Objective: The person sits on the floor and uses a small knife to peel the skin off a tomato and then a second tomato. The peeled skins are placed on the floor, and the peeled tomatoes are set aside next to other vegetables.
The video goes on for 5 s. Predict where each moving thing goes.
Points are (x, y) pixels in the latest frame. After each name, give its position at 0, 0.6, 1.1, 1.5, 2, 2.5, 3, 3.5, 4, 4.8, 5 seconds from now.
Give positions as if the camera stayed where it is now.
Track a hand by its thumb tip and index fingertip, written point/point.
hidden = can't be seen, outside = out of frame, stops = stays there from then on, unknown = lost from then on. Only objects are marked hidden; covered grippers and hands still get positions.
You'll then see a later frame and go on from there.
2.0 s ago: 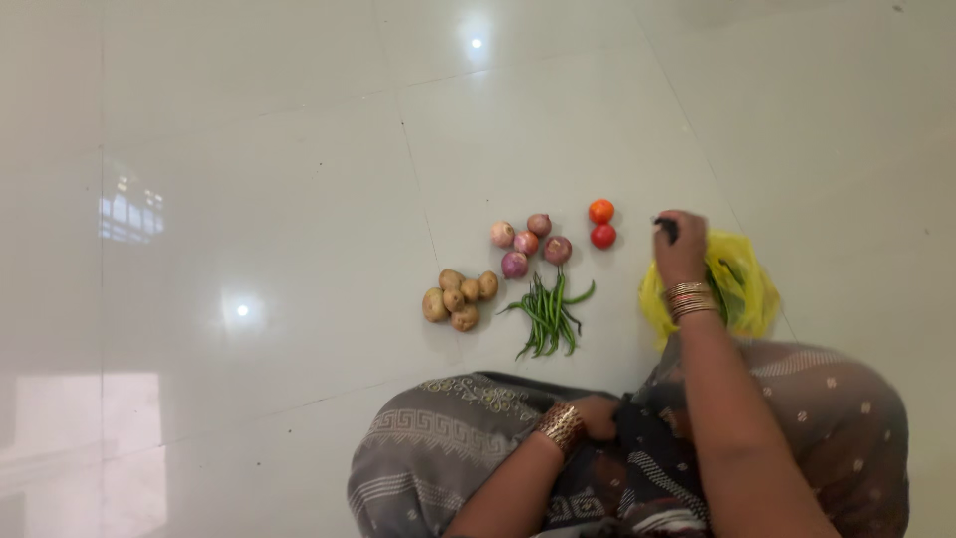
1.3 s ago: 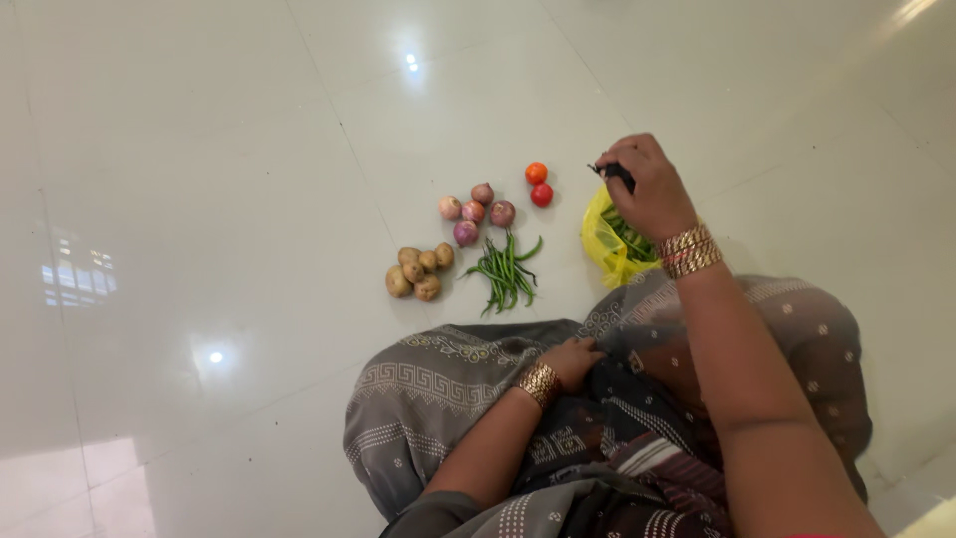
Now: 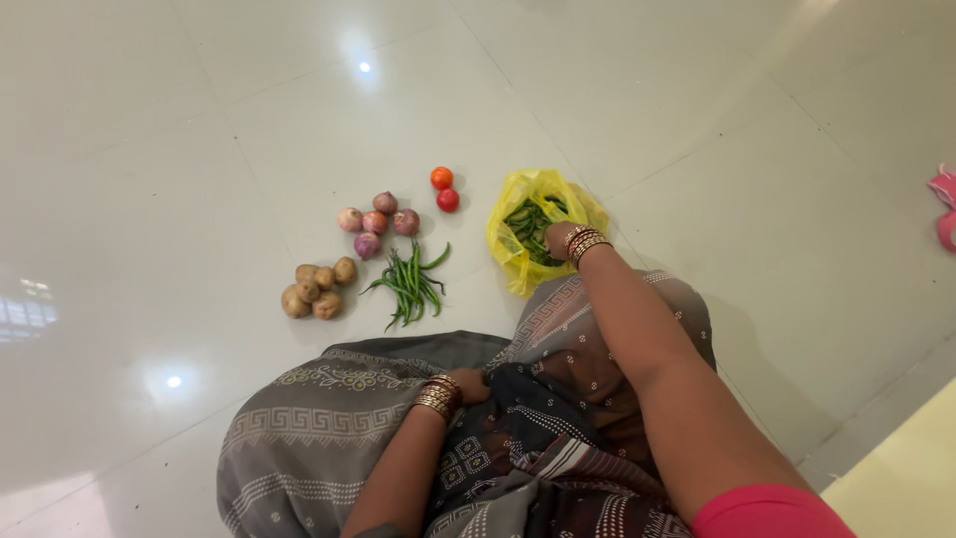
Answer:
small black cloth: hidden hidden hidden hidden (457, 301) (421, 290) (425, 293) (410, 300) (430, 294) (429, 298) (406, 306)
red tomato: hidden hidden hidden (541, 241) (451, 308) (415, 300) (413, 306) (409, 309) (413, 304) (409, 304) (396, 303)
left hand: (492, 388)/(483, 380) (489, 392)/(478, 384) (489, 393)/(488, 380) (472, 358)/(471, 353) (442, 308)/(446, 306) (407, 305)/(410, 296) (408, 309)/(408, 297) (401, 305)/(404, 296) (416, 307)/(413, 298) (409, 306)/(405, 297) (393, 307)/(390, 300)
right hand: (554, 252)/(555, 250) (573, 262)/(580, 255) (562, 263)/(578, 251) (536, 250)/(550, 248) (458, 325)/(449, 295) (432, 299)/(419, 276) (430, 296)/(421, 285) (429, 303)/(417, 295) (427, 297)/(427, 285) (429, 298)/(421, 288) (418, 315)/(408, 306)

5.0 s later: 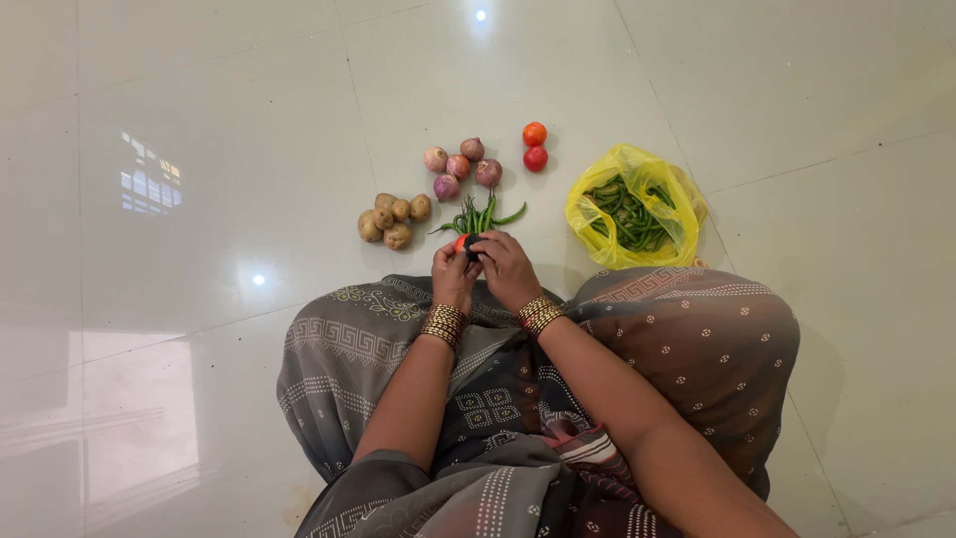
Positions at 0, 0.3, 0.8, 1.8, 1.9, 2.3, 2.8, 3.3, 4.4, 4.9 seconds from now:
small black cloth: (475, 247) (506, 246) (475, 248) (500, 249) (505, 248) (475, 249) (500, 249) (499, 249) (491, 246) (503, 248)
red tomato: (465, 245) (488, 256) (466, 247) (484, 255) (489, 256) (465, 249) (481, 252) (482, 255) (477, 252) (489, 259)
left hand: (462, 248)/(460, 241) (487, 257)/(487, 247) (466, 250)/(462, 242) (488, 259)/(487, 247) (489, 259)/(490, 248) (465, 249)/(464, 243) (481, 258)/(479, 244) (487, 258)/(483, 251) (478, 253)/(477, 240) (491, 261)/(488, 254)
right hand: (484, 258)/(477, 247) (504, 244)/(499, 234) (487, 257)/(478, 247) (502, 246)/(498, 241) (505, 245)/(501, 240) (484, 257)/(478, 247) (500, 245)/(496, 239) (500, 247)/(495, 240) (494, 247)/(489, 239) (506, 245)/(499, 239)

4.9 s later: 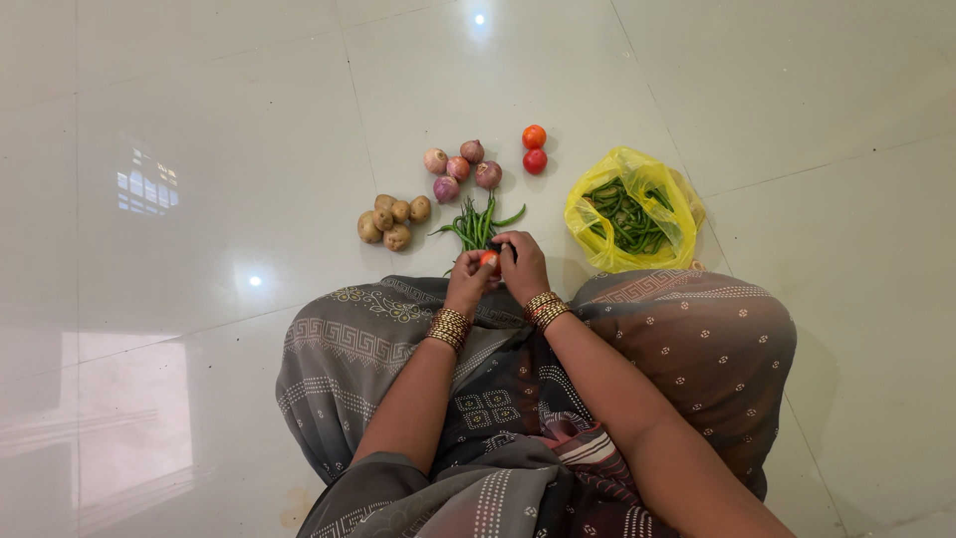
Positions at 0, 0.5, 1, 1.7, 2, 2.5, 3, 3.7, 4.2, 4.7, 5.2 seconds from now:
small black cloth: (503, 248) (477, 249) (493, 248) (495, 248) (479, 251) (488, 250) (504, 248) (506, 248) (497, 250) (478, 248) (478, 245)
red tomato: (488, 260) (464, 249) (475, 255) (478, 256) (466, 249) (469, 252) (486, 257) (485, 257) (480, 257) stops
left hand: (491, 261)/(488, 255) (469, 253)/(467, 241) (477, 254)/(473, 243) (480, 254)/(475, 248) (472, 252)/(469, 241) (471, 251)/(466, 243) (488, 259)/(482, 246) (490, 257)/(484, 249) (484, 255)/(480, 251) (468, 251)/(469, 246) (480, 252)/(489, 258)
right hand: (506, 245)/(499, 240) (486, 255)/(480, 245) (495, 248)/(491, 241) (496, 247)/(492, 240) (487, 252)/(481, 243) (490, 249)/(485, 242) (504, 244)/(499, 239) (502, 245)/(497, 239) (496, 248)/(493, 241) (485, 255)/(481, 242) (490, 248)/(484, 235)

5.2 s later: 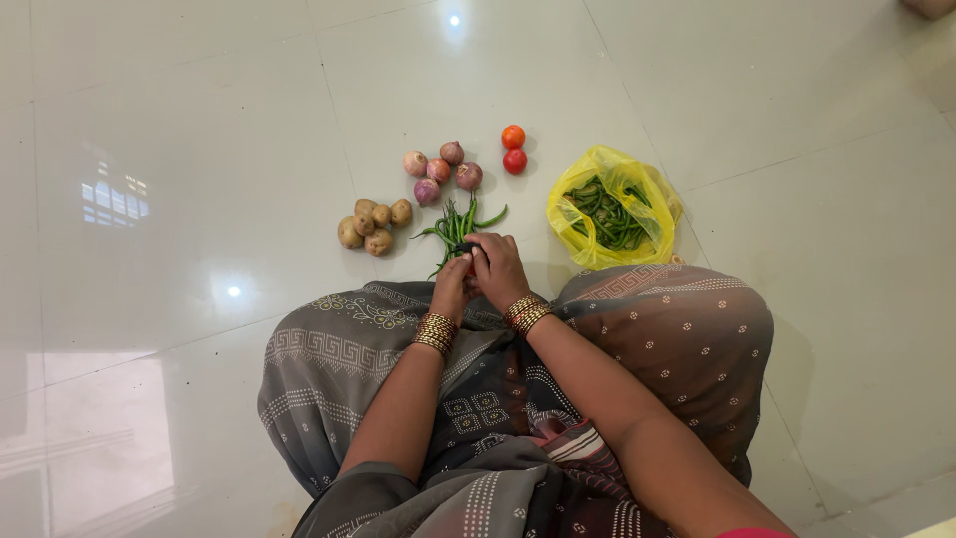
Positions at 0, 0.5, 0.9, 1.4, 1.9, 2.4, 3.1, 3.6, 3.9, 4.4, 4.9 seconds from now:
small black cloth: (465, 248) (470, 250) (485, 249) (455, 251) (471, 256) (480, 252) (484, 252) (453, 253) (480, 251) (477, 256) (470, 254)
left hand: (467, 255)/(475, 260) (452, 252)/(462, 253) (464, 254)/(476, 255) (443, 250)/(460, 257) (438, 251)/(455, 253) (469, 259)/(478, 260) (460, 255)/(476, 260) (445, 255)/(458, 255) (457, 254)/(471, 258) (451, 247)/(466, 251) (444, 249)/(458, 252)

